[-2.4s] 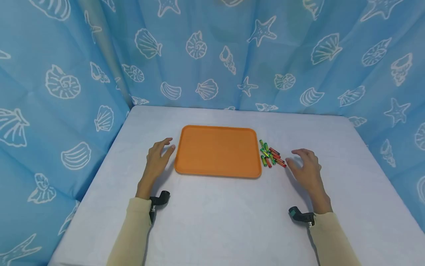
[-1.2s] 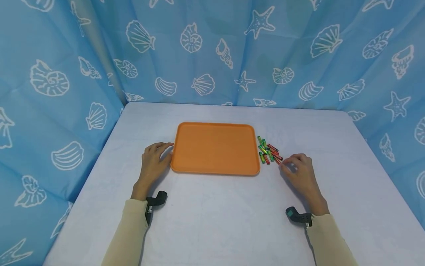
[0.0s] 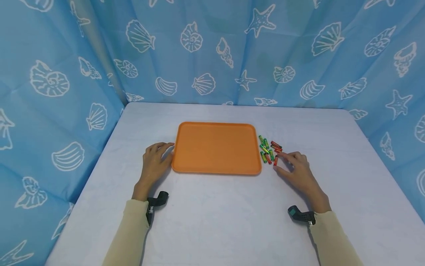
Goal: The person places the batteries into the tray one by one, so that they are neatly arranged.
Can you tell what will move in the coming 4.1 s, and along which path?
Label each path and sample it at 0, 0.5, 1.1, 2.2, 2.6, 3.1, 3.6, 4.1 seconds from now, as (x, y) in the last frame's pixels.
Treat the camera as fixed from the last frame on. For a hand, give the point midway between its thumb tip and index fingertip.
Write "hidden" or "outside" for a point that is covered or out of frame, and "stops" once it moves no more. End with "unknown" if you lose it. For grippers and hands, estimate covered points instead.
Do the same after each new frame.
red and black battery: (276, 160) (277, 160) (267, 156) (241, 150) (230, 147) (217, 146) (206, 146) (196, 145)
right hand: (277, 160) (277, 160) (268, 155) (242, 151) (231, 148) (219, 146) (208, 146) (198, 147)

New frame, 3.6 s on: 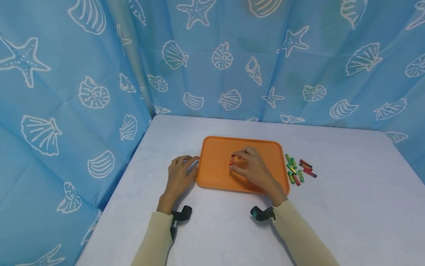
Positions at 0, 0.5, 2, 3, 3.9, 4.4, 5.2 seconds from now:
red and black battery: (232, 160) (221, 159) (204, 158) stops
right hand: (234, 161) (223, 161) (207, 158) (207, 158) (223, 157) (250, 162) (290, 173)

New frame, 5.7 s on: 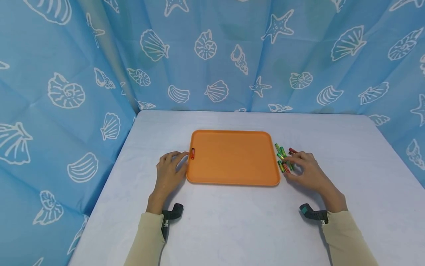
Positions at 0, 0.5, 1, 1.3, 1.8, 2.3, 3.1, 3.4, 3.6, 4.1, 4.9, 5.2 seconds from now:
red and black battery: (287, 168) (288, 168) (287, 169) (288, 165) (277, 161) (258, 158) (228, 155) (221, 155) (216, 154) (205, 153) (195, 151) (193, 151)
right hand: (284, 166) (287, 167) (287, 167) (288, 165) (278, 161) (259, 159) (232, 156) (225, 156) (220, 155) (210, 154) (200, 153) (199, 153)

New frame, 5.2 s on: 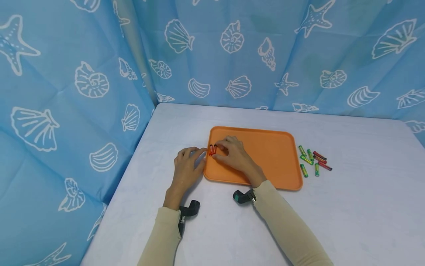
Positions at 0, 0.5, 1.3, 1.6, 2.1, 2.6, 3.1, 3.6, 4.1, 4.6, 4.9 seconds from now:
red and black battery: (214, 149) (215, 149) (230, 151) (230, 151) (230, 151) (230, 151) (230, 151) (230, 151) (230, 151) (230, 151) (285, 157)
red and black battery: (325, 166) (325, 166) (325, 166) (325, 166) (326, 163) (326, 165) (326, 165) (325, 162) (309, 160) (287, 159) (283, 157)
right hand: (217, 151) (220, 150) (270, 156) (294, 159) (326, 163) (330, 164) (326, 165) (323, 163) (307, 160) (288, 159) (283, 159)

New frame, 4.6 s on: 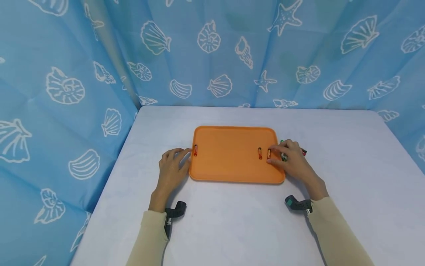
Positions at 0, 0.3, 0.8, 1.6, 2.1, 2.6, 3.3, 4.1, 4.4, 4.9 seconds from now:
red and black battery: (260, 153) (261, 152) (251, 151) (236, 150) (229, 149) (223, 149) (218, 149) (210, 151) stops
red and black battery: (269, 154) (265, 152) (254, 152) (240, 150) (233, 149) (228, 149) (221, 149) (218, 151) (214, 152) (213, 152)
right hand: (270, 154) (265, 154) (255, 153) (241, 151) (234, 151) (229, 151) (223, 151) (220, 153) (216, 153) (214, 153)

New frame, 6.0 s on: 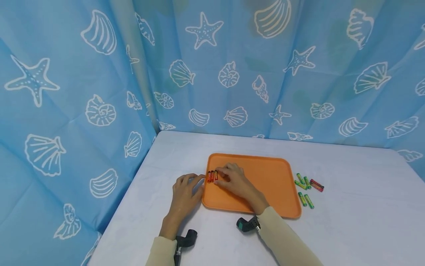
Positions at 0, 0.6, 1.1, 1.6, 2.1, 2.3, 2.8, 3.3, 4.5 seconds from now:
right hand: (218, 175) (215, 177) (216, 177) (218, 178) (218, 177) (217, 177) (239, 174) (297, 177) (312, 187)

